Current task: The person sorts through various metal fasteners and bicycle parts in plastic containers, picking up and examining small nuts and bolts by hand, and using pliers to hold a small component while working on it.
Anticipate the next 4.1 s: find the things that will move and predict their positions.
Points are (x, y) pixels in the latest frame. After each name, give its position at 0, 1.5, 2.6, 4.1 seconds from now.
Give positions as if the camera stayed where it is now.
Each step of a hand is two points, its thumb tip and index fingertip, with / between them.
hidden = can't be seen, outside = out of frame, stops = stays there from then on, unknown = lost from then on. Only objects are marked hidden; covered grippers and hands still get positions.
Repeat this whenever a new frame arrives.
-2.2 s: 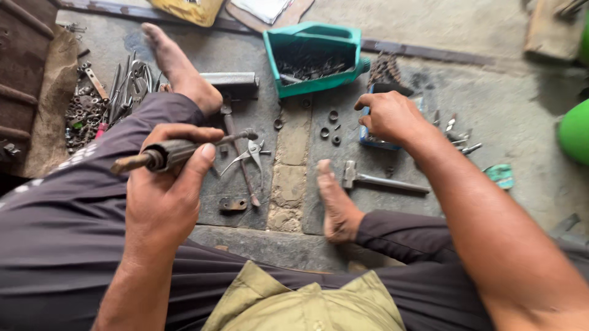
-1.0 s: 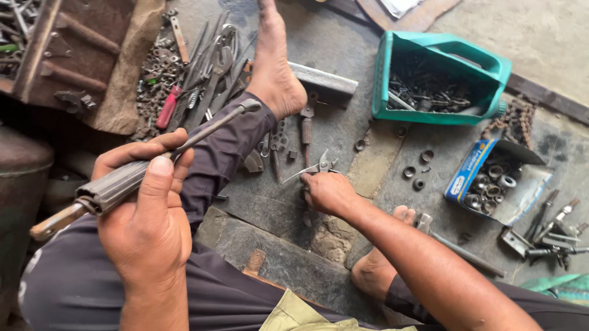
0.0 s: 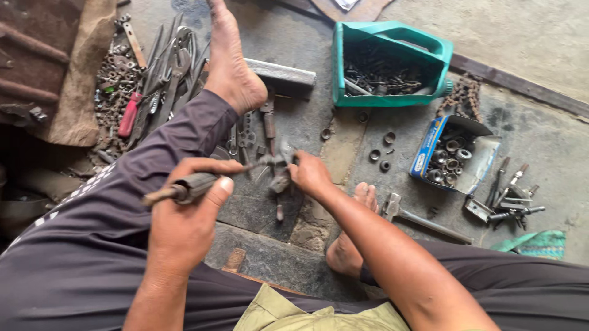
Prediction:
metal rod with ribbed cylindrical sleeve: (195, 185) (361, 219) (381, 208) (386, 213)
silver slip-joint pliers: (279, 159) (317, 154) stops
small silver cone nut: hidden hidden (448, 166) (449, 205)
left hand: (231, 183)/(228, 172) (373, 221)/(374, 209) (385, 213)/(384, 203) (390, 220)/(389, 205)
right hand: (290, 166)/(293, 152) (357, 133)/(349, 115) (461, 171)/(437, 153) (471, 206)/(439, 197)

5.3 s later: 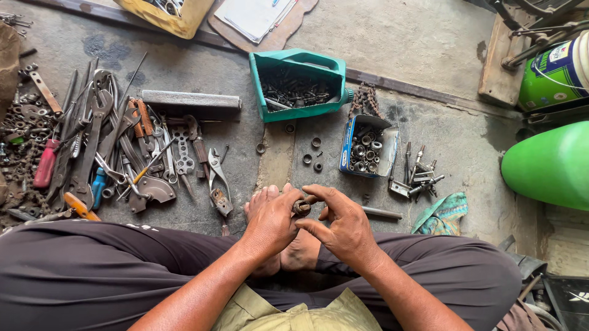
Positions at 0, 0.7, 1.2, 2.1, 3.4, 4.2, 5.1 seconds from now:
metal rod with ribbed cylindrical sleeve: (300, 209) (300, 201) (296, 208) hidden (284, 207) (257, 197) (257, 197)
silver slip-joint pliers: (215, 167) (215, 167) (215, 167) (215, 167) (215, 167) (215, 167) (266, 161)
small silver cone nut: (307, 200) (306, 199) (303, 207) (308, 209) (300, 187) hidden hidden
small metal bearing cup: hidden hidden hidden hidden hidden (185, 145) (226, 154)
left hand: (299, 211)/(301, 195) (297, 217)/(301, 186) (301, 213)/(309, 191) (310, 217)/(306, 203) (293, 215)/(290, 193) (178, 150)/(181, 131) (224, 168)/(227, 149)
right hand: (299, 222)/(305, 191) (308, 213)/(309, 197) (302, 215)/(302, 193) (311, 214)/(312, 207) (303, 193)/(299, 189) (239, 179)/(229, 173) (279, 170)/(277, 160)

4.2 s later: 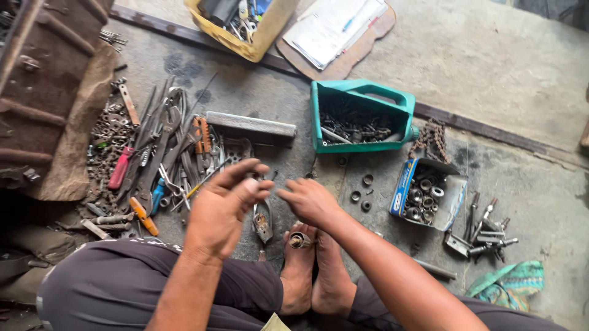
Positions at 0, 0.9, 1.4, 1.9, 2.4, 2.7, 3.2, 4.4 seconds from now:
silver slip-joint pliers: (260, 202) (328, 200) (377, 241) (374, 282) (379, 287) (381, 290) (374, 319) (394, 304)
small metal bearing cup: (255, 177) (291, 191) (316, 209) (336, 230) (344, 241) (350, 245) (353, 279) (363, 269)
left hand: (249, 181)/(253, 162) (288, 205)/(292, 185) (309, 218)/(318, 199) (331, 239)/(341, 220) (340, 251)/(350, 233) (344, 262)/(358, 242) (354, 288)/(364, 272) (363, 277)/(370, 264)
right hand: (293, 205)/(285, 197) (336, 205)/(335, 195) (357, 250)/(352, 232) (370, 282)/(369, 279) (367, 285)/(362, 286) (368, 292)/(379, 312) (355, 319)/(352, 329) (391, 311)/(400, 306)

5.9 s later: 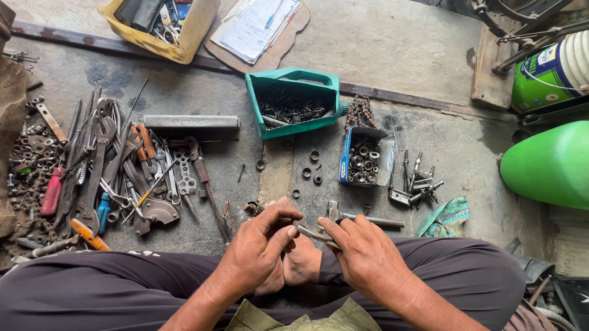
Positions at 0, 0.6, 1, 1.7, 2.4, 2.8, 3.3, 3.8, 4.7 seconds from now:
silver slip-joint pliers: (316, 235) (320, 242) (322, 228) (322, 219) (324, 239) stops
small silver cone nut: (295, 193) (295, 193) (295, 193) (295, 193) (294, 163) (285, 193) (226, 240) (247, 233) (294, 216)
small metal bearing cup: (295, 225) (300, 231) (284, 217) (256, 192) (277, 191) (280, 192) (153, 176) (221, 190) (289, 218)
left hand: (293, 227)/(299, 218) (298, 230)/(306, 229) (294, 219)/(298, 222) (240, 185)/(257, 182) (272, 199)/(275, 184) (276, 193)/(281, 185) (151, 189)/(146, 173) (216, 201)/(216, 183) (285, 226)/(287, 211)
right hand: (337, 251)/(322, 218) (324, 252)/(337, 249) (329, 226)/(337, 223) (331, 222)/(333, 217) (294, 172)/(298, 162) (298, 193)/(287, 181) (279, 233)/(271, 227) (229, 242)/(231, 239) (298, 226)/(292, 212)

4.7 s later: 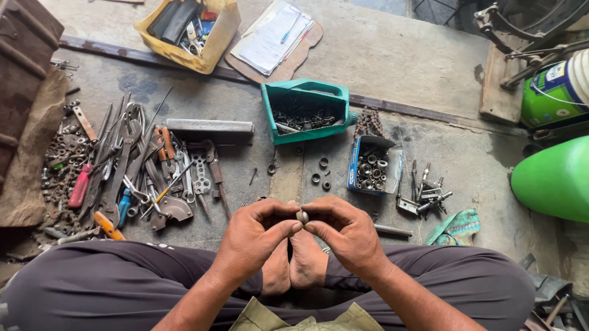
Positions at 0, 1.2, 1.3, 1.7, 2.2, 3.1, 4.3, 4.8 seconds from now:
left hand: (296, 224)/(298, 211) (292, 210)/(298, 205) (293, 209)/(300, 204) (295, 211)/(303, 209) (303, 225)/(303, 222) (296, 231)/(297, 227) (298, 234)/(299, 232) (299, 236)/(300, 230)
right hand: (308, 226)/(303, 212) (309, 219)/(301, 200) (310, 217)/(304, 200) (309, 217)/(308, 204) (315, 228)/(306, 213) (318, 178)/(322, 167) (282, 182)/(285, 169) (276, 168)/(277, 156)

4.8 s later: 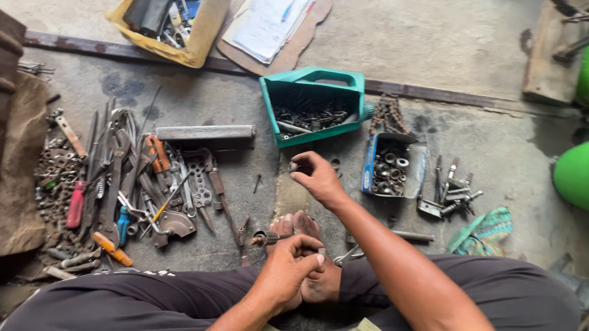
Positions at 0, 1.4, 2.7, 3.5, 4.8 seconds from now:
dark metal ring: (294, 166) (344, 260) (341, 256) (331, 251) (335, 256)
left hand: (321, 257)/(322, 248) (329, 251)/(334, 240) (332, 254)/(333, 255) (324, 249)/(325, 251) (326, 257)/(329, 250)
right hand: (292, 176)/(293, 161) (341, 265)/(339, 243) (342, 260)/(334, 243) (337, 250)/(325, 240) (338, 258)/(331, 246)

